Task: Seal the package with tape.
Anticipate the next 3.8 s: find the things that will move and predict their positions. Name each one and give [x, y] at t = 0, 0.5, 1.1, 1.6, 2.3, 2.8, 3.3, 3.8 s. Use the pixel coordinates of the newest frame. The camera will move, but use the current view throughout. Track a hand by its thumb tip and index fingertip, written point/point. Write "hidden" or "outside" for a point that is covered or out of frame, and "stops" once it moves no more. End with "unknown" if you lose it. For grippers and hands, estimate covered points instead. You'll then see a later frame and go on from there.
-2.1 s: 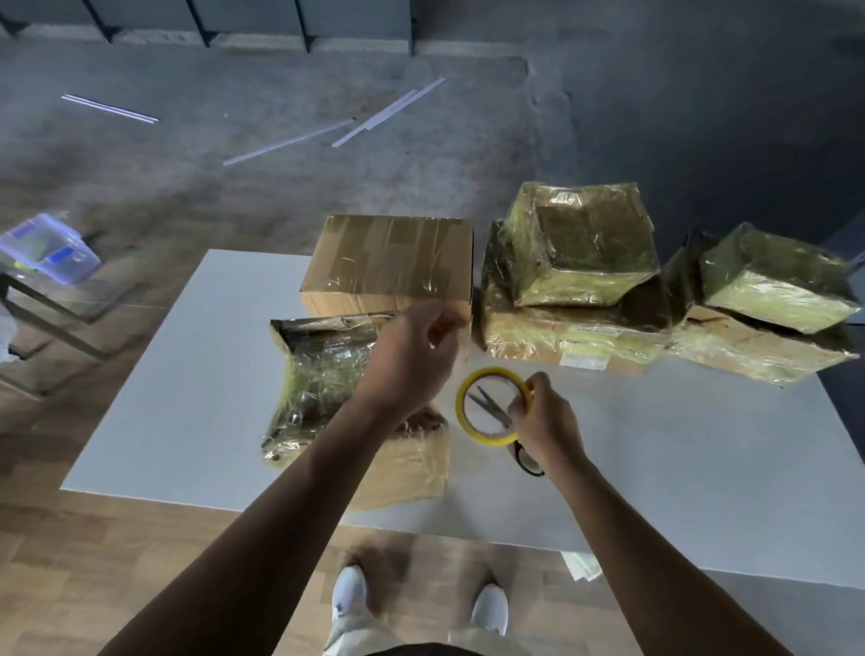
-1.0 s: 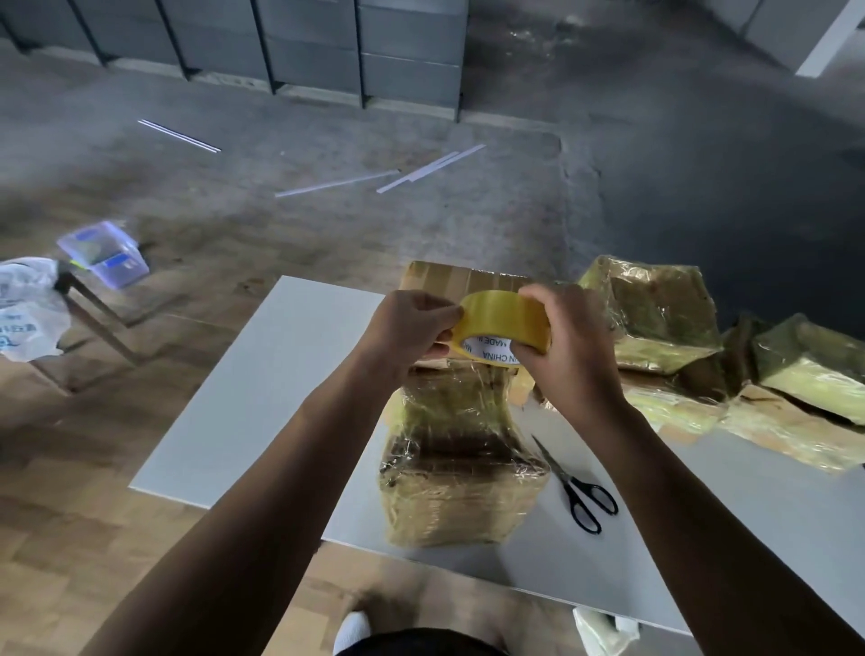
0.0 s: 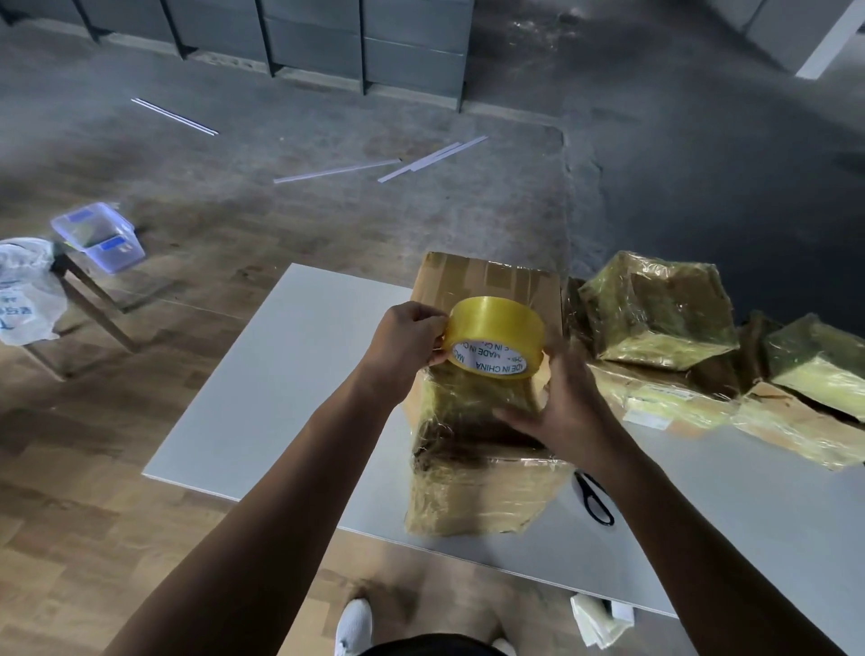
yellow tape roll: [493, 338] [498, 340] [482, 338] [483, 345] [500, 325] [550, 353] [524, 353] [530, 356]
left hand: [439, 323]/[450, 324] [446, 323]/[455, 324] [427, 328]/[440, 332] [429, 333]/[440, 338] [432, 328]/[439, 342] [388, 343]/[389, 355] [380, 336]/[380, 363] [406, 349]/[415, 376]
right hand: [491, 411]/[539, 323] [496, 412]/[527, 340] [476, 434]/[482, 432] [465, 473]/[474, 451] [528, 328]/[528, 311] [571, 342]/[528, 312] [562, 342]/[512, 326] [557, 345]/[515, 322]

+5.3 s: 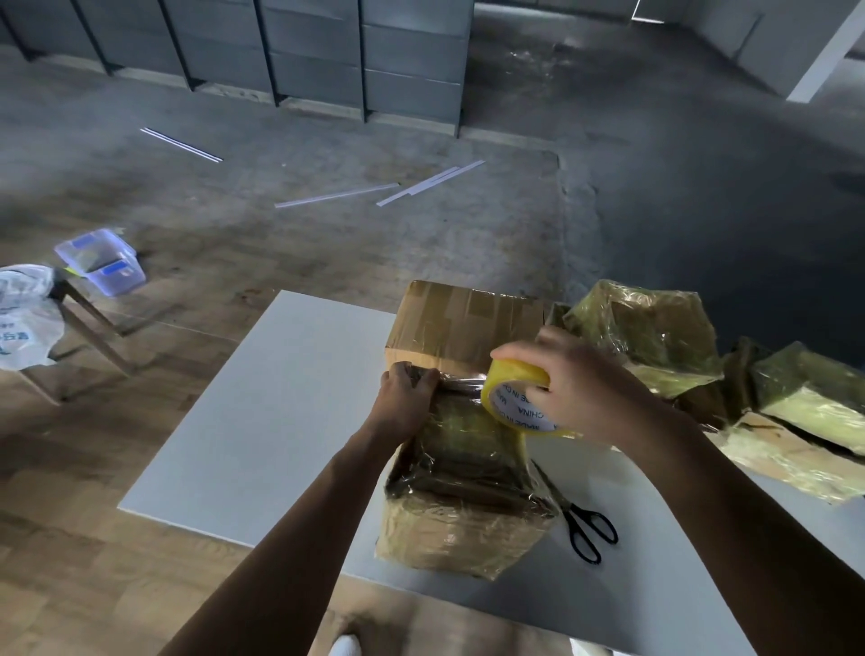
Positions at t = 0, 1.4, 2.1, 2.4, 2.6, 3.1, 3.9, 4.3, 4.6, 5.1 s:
yellow tape roll: [522, 398] [542, 422] [513, 424] [497, 415] [502, 411] [511, 424] [496, 444] [501, 441] [509, 448] [522, 474]
dented tape-wrapped package: [464, 476] [448, 469] [422, 469] [429, 470] [422, 464] [432, 476] [395, 489] [402, 486] [396, 493] [395, 491]
left hand: [434, 365]/[416, 367] [477, 376]/[469, 388] [443, 380]/[447, 379] [474, 375]/[450, 377] [460, 373]/[434, 381] [386, 389]/[376, 404] [332, 410]/[337, 411] [400, 405]/[402, 389] [405, 417]/[388, 416] [420, 456]/[438, 434]
right hand: [524, 381]/[488, 344] [552, 432]/[534, 381] [519, 445]/[488, 403] [503, 440]/[480, 396] [507, 430]/[483, 375] [507, 447]/[468, 386] [482, 443]/[461, 396] [490, 449]/[470, 401] [502, 466]/[486, 425] [517, 476]/[490, 440]

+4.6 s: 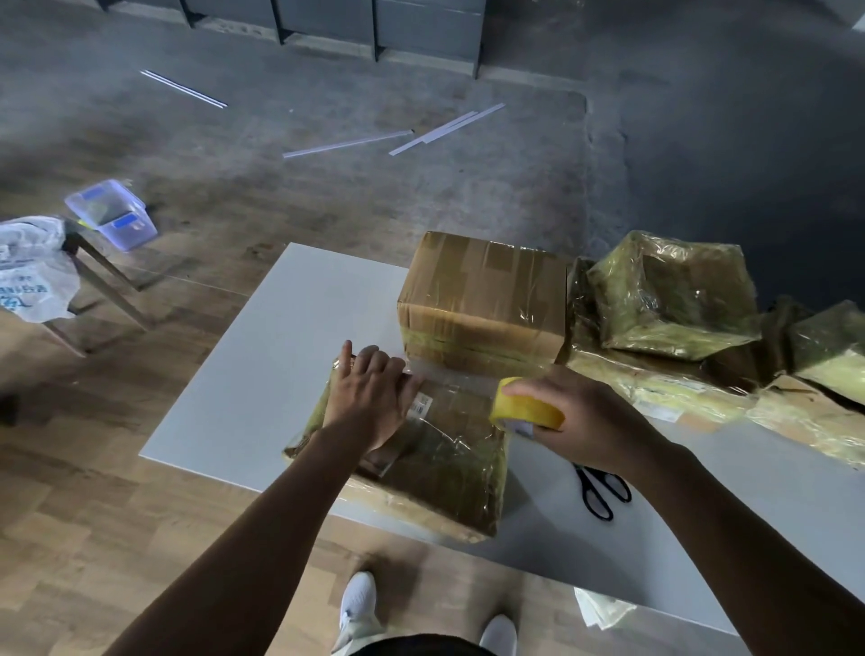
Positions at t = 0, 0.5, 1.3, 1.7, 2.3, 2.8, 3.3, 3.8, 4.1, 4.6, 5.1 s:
yellow tape roll: [527, 407] [538, 433] [541, 435] [560, 365] [545, 367] [515, 345] [528, 387] [520, 394] [544, 417] [502, 411] [488, 412]
dented tape-wrapped package: [408, 449] [406, 447] [407, 443] [458, 436] [444, 413] [439, 415] [393, 425] [387, 421] [389, 420] [390, 419] [380, 420]
left hand: [418, 374]/[400, 372] [434, 413]/[452, 391] [502, 413]/[496, 407] [472, 368]/[479, 368] [417, 339]/[425, 342] [438, 334]/[418, 324] [380, 347]/[373, 302] [373, 337]/[391, 331] [378, 336]/[399, 329] [394, 342]/[410, 345] [461, 353]/[436, 365]
right hand: [519, 426]/[503, 384] [533, 435]/[505, 399] [538, 435]/[513, 395] [564, 381]/[567, 316] [553, 373]/[517, 314] [525, 369]/[499, 311] [536, 397]/[496, 349] [534, 403]/[495, 343] [538, 416]/[508, 372] [494, 404]/[474, 362] [484, 418]/[466, 366]

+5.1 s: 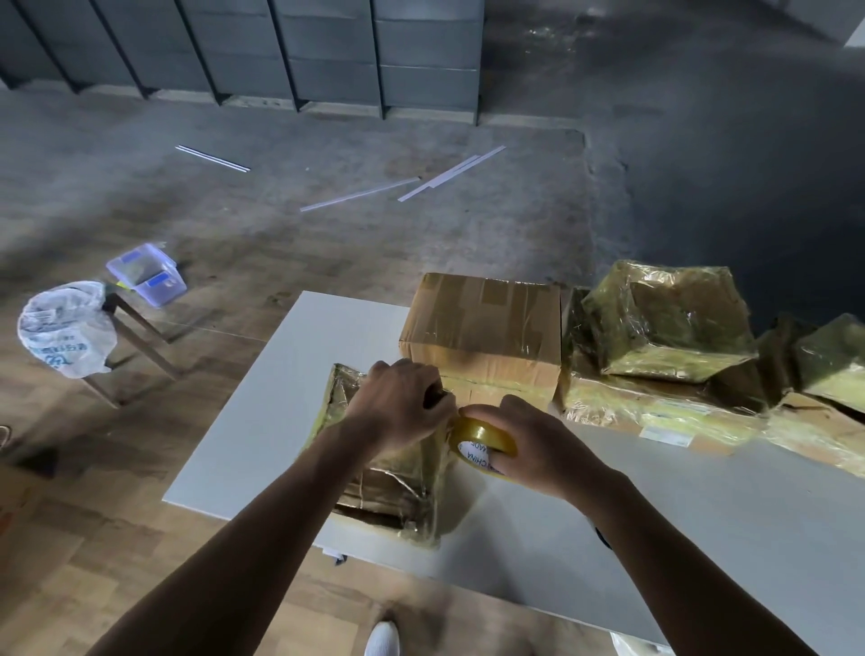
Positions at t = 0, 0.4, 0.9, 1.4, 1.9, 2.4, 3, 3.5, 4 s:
yellow tape roll: [482, 444] [505, 401] [504, 408] [518, 403] [471, 407] [464, 406] [508, 409] [545, 424] [553, 441]
dented tape-wrapped package: [378, 456] [427, 459] [411, 459] [406, 453] [398, 448] [418, 468] stops
left hand: [453, 388]/[429, 401] [421, 370]/[421, 379] [375, 375]/[374, 390] [367, 373]/[368, 387] [358, 375]/[358, 367] [354, 382]/[346, 391] [361, 379]/[354, 390] [384, 390]/[376, 397] [465, 406]/[460, 394]
right hand: [480, 450]/[460, 400] [510, 426]/[492, 364] [499, 431]/[472, 380] [529, 427]/[487, 365] [476, 442]/[456, 391] [484, 437]/[439, 389] [516, 428]/[485, 393] [551, 447]/[515, 405] [544, 439]/[522, 401]

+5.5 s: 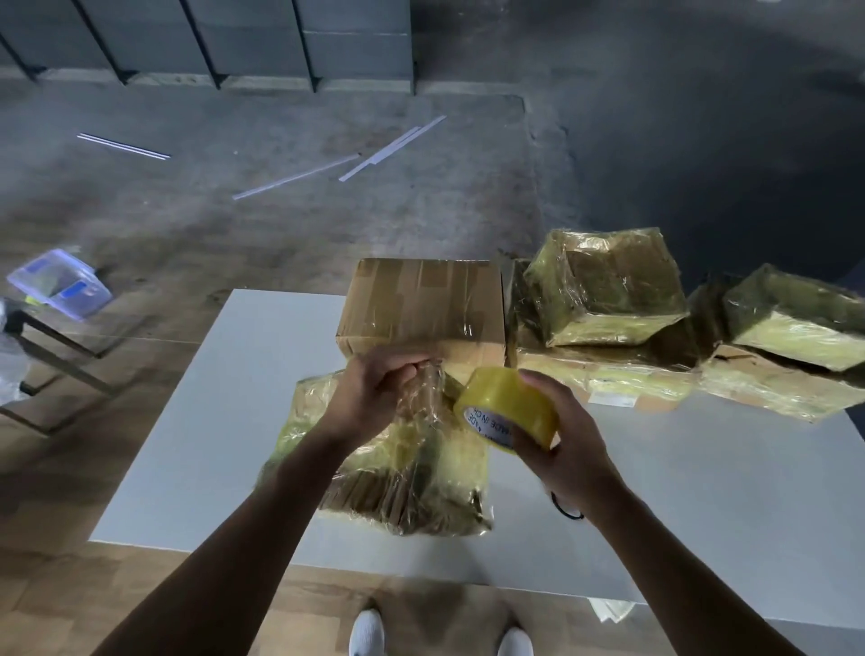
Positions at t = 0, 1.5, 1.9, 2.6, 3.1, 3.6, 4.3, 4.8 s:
yellow tape roll: [506, 410] [488, 423] [474, 417] [461, 454] [453, 446] [421, 398] [430, 404] [483, 419]
dented tape-wrapped package: [389, 453] [385, 474] [380, 475] [347, 480] [327, 482] [358, 447] [354, 455] [355, 476]
left hand: [405, 366]/[433, 355] [317, 371]/[323, 374] [386, 386]/[403, 374] [395, 390]/[388, 389] [403, 390]/[364, 398] [368, 355]/[355, 357] [335, 367]/[316, 374] [305, 384]/[300, 393]
right hand: [501, 430]/[515, 369] [481, 436]/[462, 379] [468, 429]/[452, 374] [461, 454]/[439, 409] [459, 460]/[451, 409] [421, 423]/[409, 373] [438, 430]/[410, 376] [494, 449]/[461, 394]

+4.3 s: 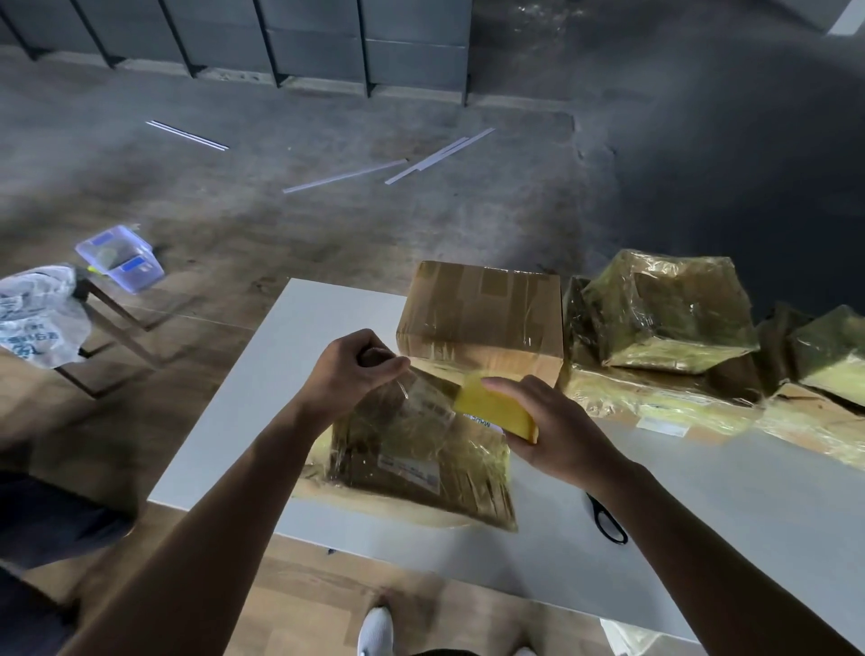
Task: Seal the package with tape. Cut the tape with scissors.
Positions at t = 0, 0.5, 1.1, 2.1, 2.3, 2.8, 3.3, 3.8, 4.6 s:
yellow tape roll: [496, 408] [544, 429] [570, 471] [537, 476] [528, 491] [526, 490] [538, 455] [532, 455] [542, 448]
dented tape-wrapped package: [412, 449] [409, 470] [400, 478] [392, 470] [382, 463] [406, 441] [385, 492] [390, 499] [390, 499]
black-handled scissors: [599, 511] [599, 511] [599, 511] [599, 511] [599, 511] [599, 511] [599, 511] [599, 511] [607, 488]
left hand: [407, 362]/[387, 367] [375, 375]/[369, 383] [363, 386]/[356, 396] [504, 429]/[489, 419] [502, 421]/[484, 418] [540, 507]/[515, 464] [505, 553]/[501, 465] [553, 468]/[540, 427] [546, 449]/[532, 424]
right hand: [500, 434]/[481, 378] [551, 460]/[526, 402] [558, 480]/[544, 422] [541, 489]/[534, 432] [537, 492]/[528, 443] [537, 480]/[529, 445] [551, 464]/[548, 428] [544, 463]/[543, 420] [602, 513]/[609, 492]

